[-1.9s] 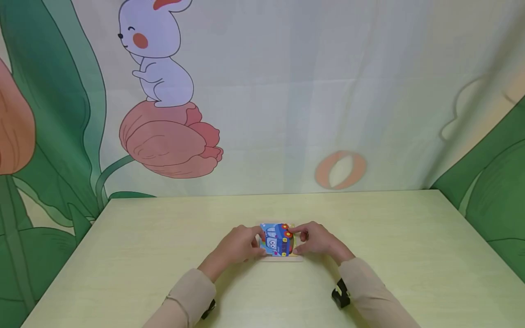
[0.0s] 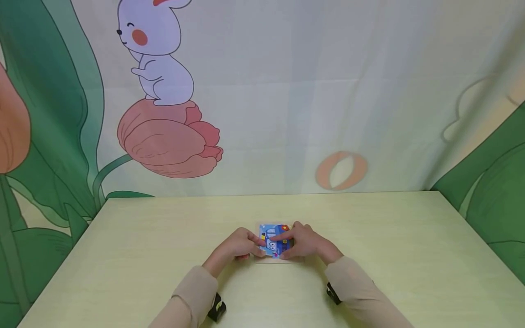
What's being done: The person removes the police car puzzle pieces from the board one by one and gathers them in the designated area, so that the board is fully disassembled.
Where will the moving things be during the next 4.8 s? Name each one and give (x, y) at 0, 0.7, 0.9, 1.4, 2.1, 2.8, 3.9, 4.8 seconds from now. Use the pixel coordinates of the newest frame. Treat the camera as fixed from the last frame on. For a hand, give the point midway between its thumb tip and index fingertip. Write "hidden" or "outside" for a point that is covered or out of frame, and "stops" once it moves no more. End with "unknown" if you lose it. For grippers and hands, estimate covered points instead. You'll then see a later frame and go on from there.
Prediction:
light blue corner puzzle piece: (267, 252) (267, 252) (267, 252) (267, 252) (267, 252) (262, 249) (205, 230) (190, 230)
left hand: (265, 243) (265, 244) (264, 244) (265, 245) (265, 244) (260, 241) (207, 223) (195, 224)
right hand: (275, 241) (275, 241) (274, 241) (274, 241) (274, 242) (273, 242) (285, 235) (288, 236)

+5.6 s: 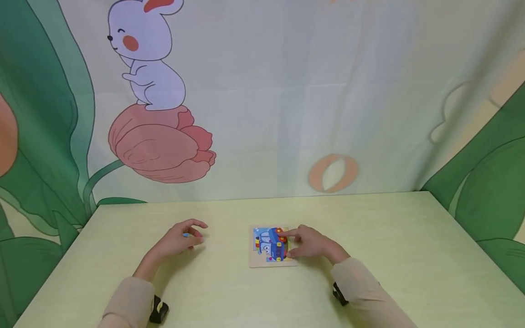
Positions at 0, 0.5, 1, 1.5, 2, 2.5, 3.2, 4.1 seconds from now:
left hand: (210, 227) (249, 234) (260, 236) stops
right hand: (282, 239) (282, 239) (282, 238) (282, 239) (282, 240) (283, 240) (282, 239) (267, 240)

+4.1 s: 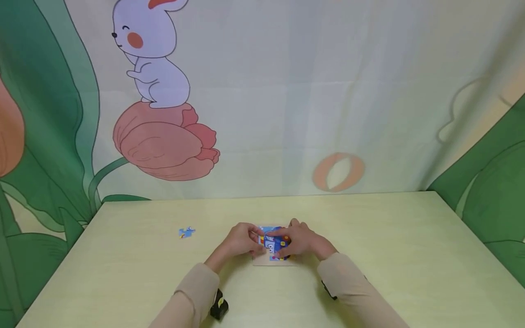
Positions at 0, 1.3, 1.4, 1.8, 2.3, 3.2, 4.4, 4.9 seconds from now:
puzzle piece with red and yellow siren: (263, 241) (239, 231) (232, 229) (214, 226) (207, 226) stops
left hand: (265, 236) (240, 224) (234, 222) (219, 220) (210, 219) (209, 219) (263, 226) (264, 226)

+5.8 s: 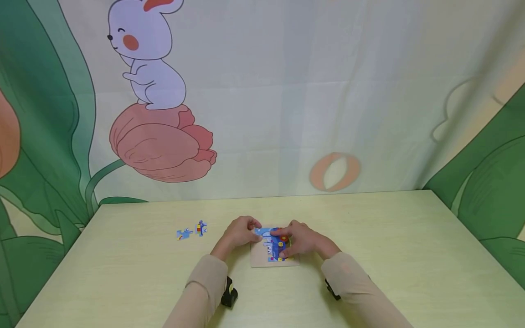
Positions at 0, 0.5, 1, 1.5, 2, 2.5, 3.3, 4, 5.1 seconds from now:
light blue corner puzzle piece: (262, 232) (262, 232) (262, 231) (262, 231) (262, 230) (263, 230) (222, 224) stops
left hand: (261, 227) (260, 227) (259, 226) (260, 226) (259, 223) (259, 224) (223, 219) (220, 220) (250, 235)

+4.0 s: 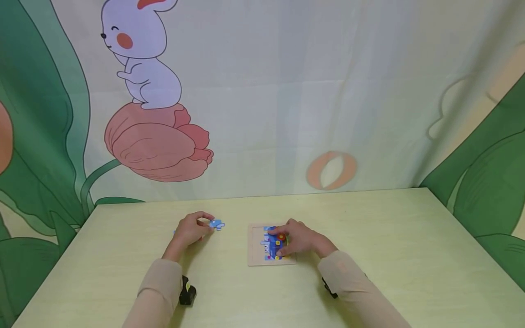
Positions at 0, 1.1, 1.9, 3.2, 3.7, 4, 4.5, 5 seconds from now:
dark blue edge puzzle piece: (271, 255) (271, 255) (273, 254) (273, 254) (273, 254) (273, 252) (272, 249) (223, 243)
left hand: (217, 219) (248, 234) (268, 241) (270, 244) (270, 245) (270, 244) (269, 243) (226, 236)

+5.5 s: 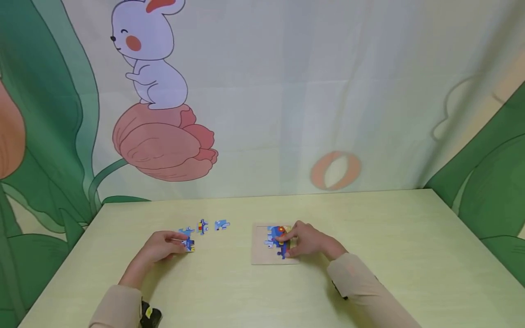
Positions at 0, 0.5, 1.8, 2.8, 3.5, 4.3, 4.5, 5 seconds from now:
left hand: (195, 238) (192, 239) (221, 240) (269, 233) stops

